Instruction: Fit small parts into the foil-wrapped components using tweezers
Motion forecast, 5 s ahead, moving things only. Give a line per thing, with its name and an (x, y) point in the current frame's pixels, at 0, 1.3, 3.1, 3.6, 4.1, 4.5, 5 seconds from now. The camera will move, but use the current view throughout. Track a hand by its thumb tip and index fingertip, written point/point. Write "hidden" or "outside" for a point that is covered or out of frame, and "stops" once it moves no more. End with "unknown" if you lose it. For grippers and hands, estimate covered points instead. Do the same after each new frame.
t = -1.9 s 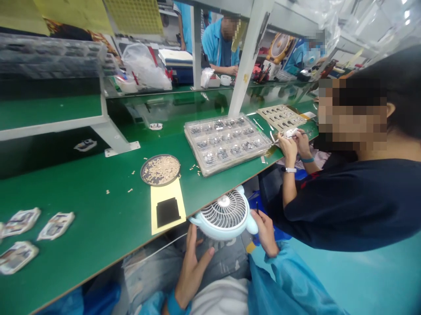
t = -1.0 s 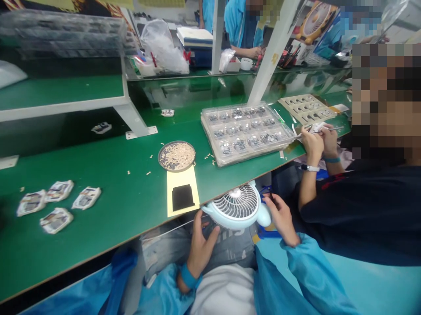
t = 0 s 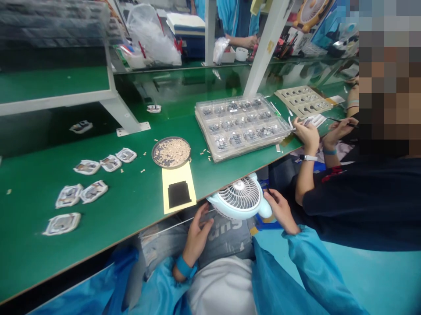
light blue portable fan: (239, 196) (231, 209) (231, 209) (235, 193) (236, 201) (239, 204) (234, 202)
black tweezers: hidden (149, 148) (180, 151) (265, 183) hidden hidden hidden
left hand: (211, 217)/(207, 204) (101, 150)/(100, 158) unknown
right hand: (265, 193)/(263, 191) (137, 150)/(154, 163) (169, 162)/(171, 164) (269, 177)/(262, 179) (265, 187)/(262, 186) (272, 198)/(268, 196) (266, 193)/(263, 191)

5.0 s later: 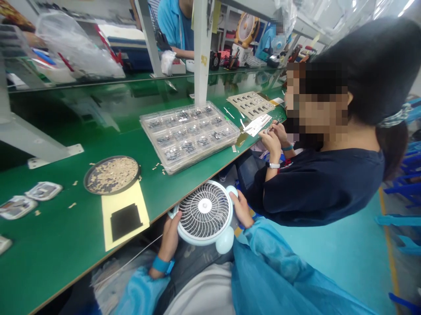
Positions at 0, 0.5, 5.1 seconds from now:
light blue portable fan: (203, 212) (198, 214) (191, 212)
left hand: (181, 211)/(183, 206) (174, 220)/(177, 216) (172, 220)/(171, 216)
right hand: (231, 194)/(229, 192) (222, 189)/(220, 189) (214, 181)/(213, 181)

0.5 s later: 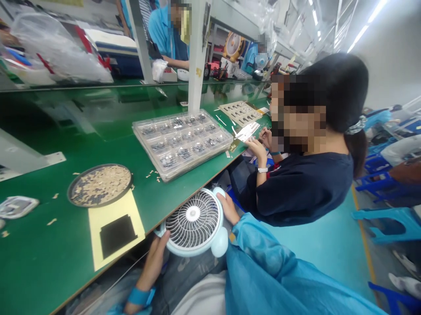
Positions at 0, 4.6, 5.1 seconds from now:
light blue portable fan: (193, 221) (187, 219) (234, 251)
left hand: (169, 229)/(171, 225) (166, 230)/(164, 225) (217, 258)/(204, 226)
right hand: (218, 194)/(216, 194) (209, 187)/(207, 186) unknown

